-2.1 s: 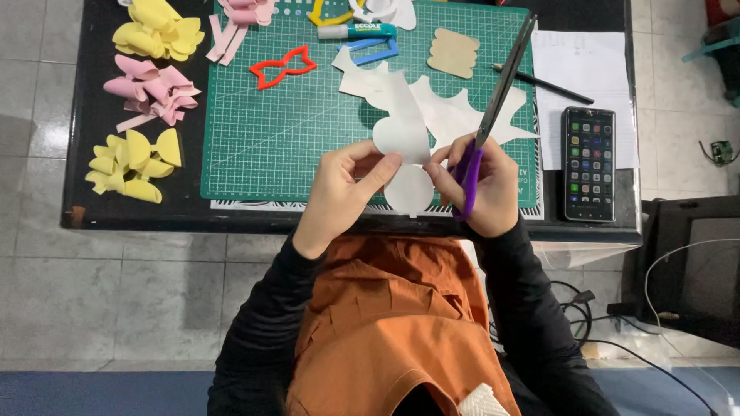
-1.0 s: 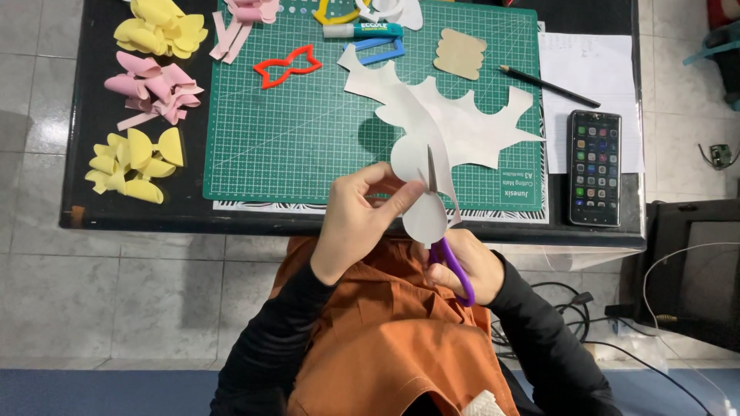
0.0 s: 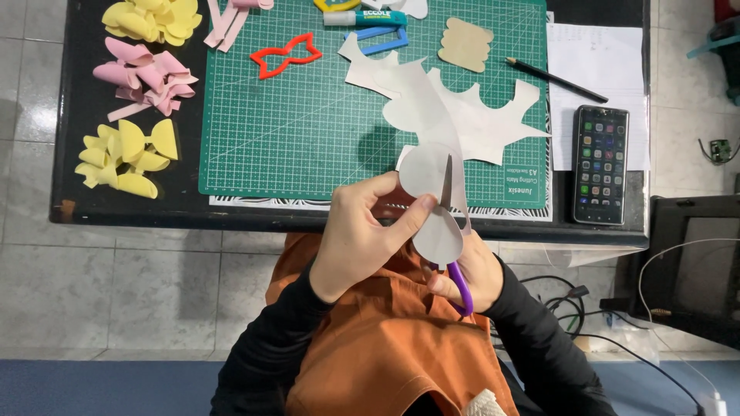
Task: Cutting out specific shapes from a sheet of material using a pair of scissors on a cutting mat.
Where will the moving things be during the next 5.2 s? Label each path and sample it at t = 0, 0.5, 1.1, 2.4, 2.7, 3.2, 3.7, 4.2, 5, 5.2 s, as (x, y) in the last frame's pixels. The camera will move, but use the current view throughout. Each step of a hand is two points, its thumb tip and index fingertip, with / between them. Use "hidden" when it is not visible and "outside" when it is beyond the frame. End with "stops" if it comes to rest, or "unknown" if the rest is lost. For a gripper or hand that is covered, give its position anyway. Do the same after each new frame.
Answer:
purple-handled scissors: (447, 225) (447, 225) (445, 223) (444, 212) (444, 209) (445, 207) (445, 206) (446, 211) (450, 203) (449, 204)
white strip of linked round shapes: (429, 165) (431, 164) (432, 166) (415, 162) (413, 165) (413, 165) (412, 165) (412, 166) (387, 140) (386, 138)
left hand: (432, 199)/(430, 205) (433, 202)/(428, 207) (433, 204)/(431, 207) (434, 184)/(417, 183) (438, 188)/(419, 207) (432, 187)/(412, 190) (429, 187)/(413, 183) (428, 187)/(405, 180) (420, 189)/(384, 139) (421, 191)/(386, 140)
right hand: (430, 284)/(428, 264) (423, 290)/(438, 276) (423, 283)/(435, 274) (435, 279)/(417, 256) (433, 273)/(409, 252) (428, 269)/(413, 253) (434, 266)/(419, 246) (431, 272)/(425, 256) (434, 273)/(430, 259) (435, 279)/(433, 266)

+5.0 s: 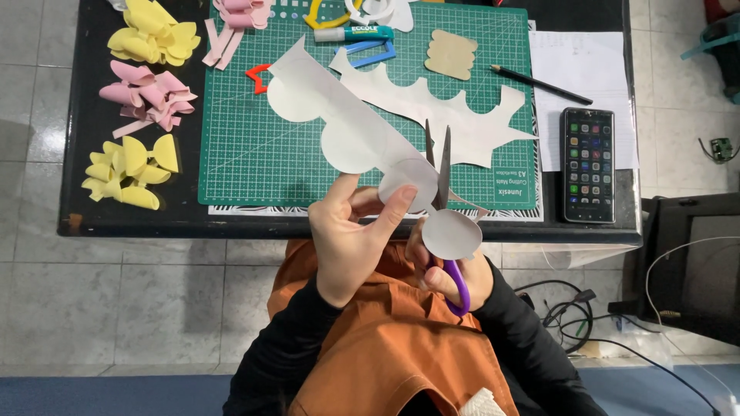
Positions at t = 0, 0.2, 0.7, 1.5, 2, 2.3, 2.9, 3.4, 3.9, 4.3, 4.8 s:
purple-handled scissors: (441, 208) (440, 209) (441, 215) (443, 222) (444, 225) (443, 224) (446, 224) (445, 225) (446, 223) stops
white strip of linked round shapes: (377, 150) (376, 148) (380, 142) (388, 135) (390, 133) (396, 130) (407, 131) (421, 134) (426, 136) (427, 137) (439, 141)
left hand: (410, 195)/(375, 150) (410, 196)/(376, 150) (416, 195)/(380, 143) (419, 196)/(384, 143) (416, 201)/(385, 140) (417, 198)/(386, 133) (418, 206)/(397, 141) (421, 207)/(403, 126) (418, 210)/(401, 122) (416, 205)/(404, 125) (417, 210)/(415, 122)
right hand: (427, 275)/(424, 263) (429, 282)/(427, 270) (419, 276)/(423, 270) (426, 281)/(429, 273) (429, 292)/(437, 278) (432, 291)/(441, 276) (434, 292)/(446, 276) (437, 292)/(439, 265) (442, 295)/(452, 271) (443, 291)/(455, 268) (448, 288)/(461, 262)

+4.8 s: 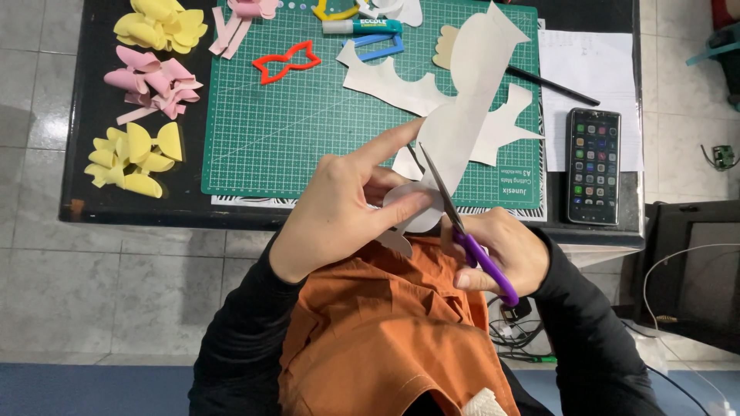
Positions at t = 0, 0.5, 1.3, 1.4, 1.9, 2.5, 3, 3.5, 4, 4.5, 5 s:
purple-handled scissors: (454, 217) (455, 217) (456, 218) (456, 218) (456, 218) (449, 220) (434, 217) stops
white strip of linked round shapes: (449, 139) (459, 149) (457, 154) (456, 154) (452, 155) (407, 153) (415, 154) (415, 164) (412, 163) (420, 166) (418, 167)
left hand: (424, 207)/(425, 119) (429, 217)/(441, 129) (423, 220)/(436, 131) (423, 222)/(436, 132) (422, 220)/(433, 135) (427, 203)/(395, 134) (418, 190)/(417, 183) (422, 193)/(417, 184) (417, 192)/(415, 183) (416, 189)/(414, 196) (417, 187)/(415, 198)
right hand: (452, 287)/(465, 262) (468, 289)/(462, 252) (468, 289)/(489, 256) (469, 290)/(489, 256) (467, 286)/(496, 254) (447, 277)/(452, 256) (415, 275)/(423, 262) (409, 265)/(428, 259) (408, 264)/(429, 263) (420, 266)/(415, 224) (418, 263)/(417, 226)

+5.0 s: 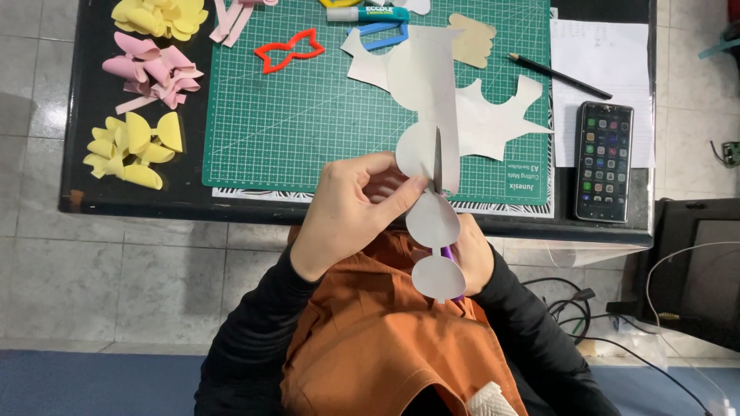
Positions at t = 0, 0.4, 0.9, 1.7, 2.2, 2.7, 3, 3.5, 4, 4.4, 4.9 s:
left hand: (423, 178)/(421, 190) (424, 180)/(423, 187) (431, 172)/(429, 179) (436, 183)/(425, 206) (440, 177)/(430, 193) (441, 182)/(428, 208) (437, 182)/(428, 212) (447, 183)/(432, 204) (433, 186)/(425, 209) (438, 176)/(434, 198) (433, 185)/(428, 208)
right hand: (421, 256)/(421, 218) (419, 280)/(429, 212) (409, 252)/(416, 241) (409, 244)/(417, 243) (411, 248)/(421, 247) (410, 253)/(420, 244) (411, 253)/(423, 246) (407, 257)/(413, 229) (416, 258)/(428, 253) (412, 256)/(424, 255) (419, 258)/(418, 253)

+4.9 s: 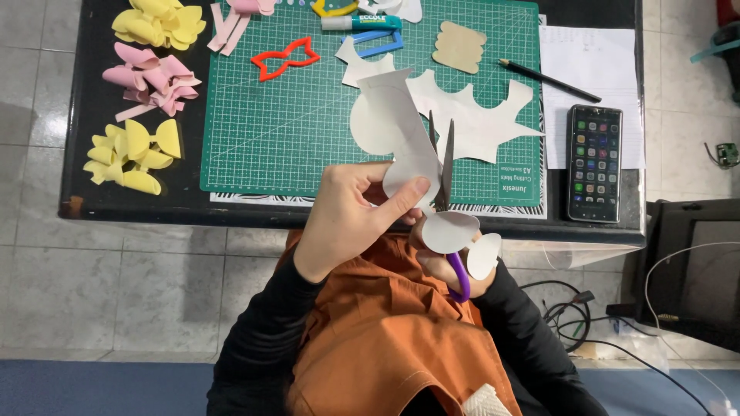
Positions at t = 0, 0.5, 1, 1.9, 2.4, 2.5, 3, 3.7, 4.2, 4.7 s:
white strip of linked round shapes: (412, 169) (413, 168) (415, 170) (419, 175) (418, 177) (419, 176) (423, 178) stops
left hand: (426, 183)/(422, 206) (428, 179)/(424, 194) (431, 183)/(424, 199) (429, 189)/(426, 197) (421, 189)/(415, 210) (424, 188)/(417, 209) (426, 186)/(421, 203) (431, 178)/(422, 200) (431, 172)/(429, 186) (419, 180)/(419, 192)
right hand: (415, 258)/(415, 253) (445, 255)/(433, 237) (418, 257)/(416, 241) (424, 252)/(427, 252) (424, 264)/(433, 261) (424, 261)/(431, 260) (425, 260)/(430, 255) (428, 254)/(440, 251) (421, 252)/(435, 245) (429, 256)/(448, 255)

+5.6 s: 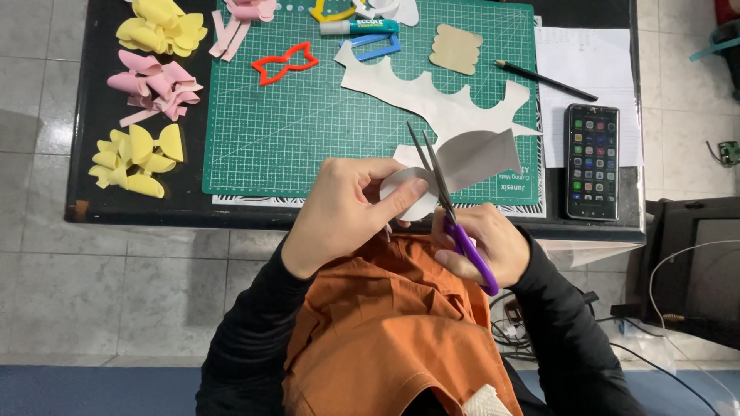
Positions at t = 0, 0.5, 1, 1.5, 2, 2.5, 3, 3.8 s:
white strip of linked round shapes: (421, 188) (420, 191) (423, 190) (439, 191) (436, 192) (436, 192) (434, 188) (430, 185)
left hand: (421, 184)/(419, 199) (415, 190)/(419, 200) (427, 181)/(424, 180) (431, 179)/(434, 189) (435, 181)/(435, 189) (433, 180)/(438, 180) (433, 164)/(433, 180) (437, 155)/(430, 167)
right hand: (438, 259)/(454, 252) (439, 260)/(449, 245) (439, 256)/(455, 247) (413, 258)/(418, 240) (413, 260)/(421, 248) (415, 262)/(429, 250) (410, 260)/(434, 247) (409, 255)/(427, 251)

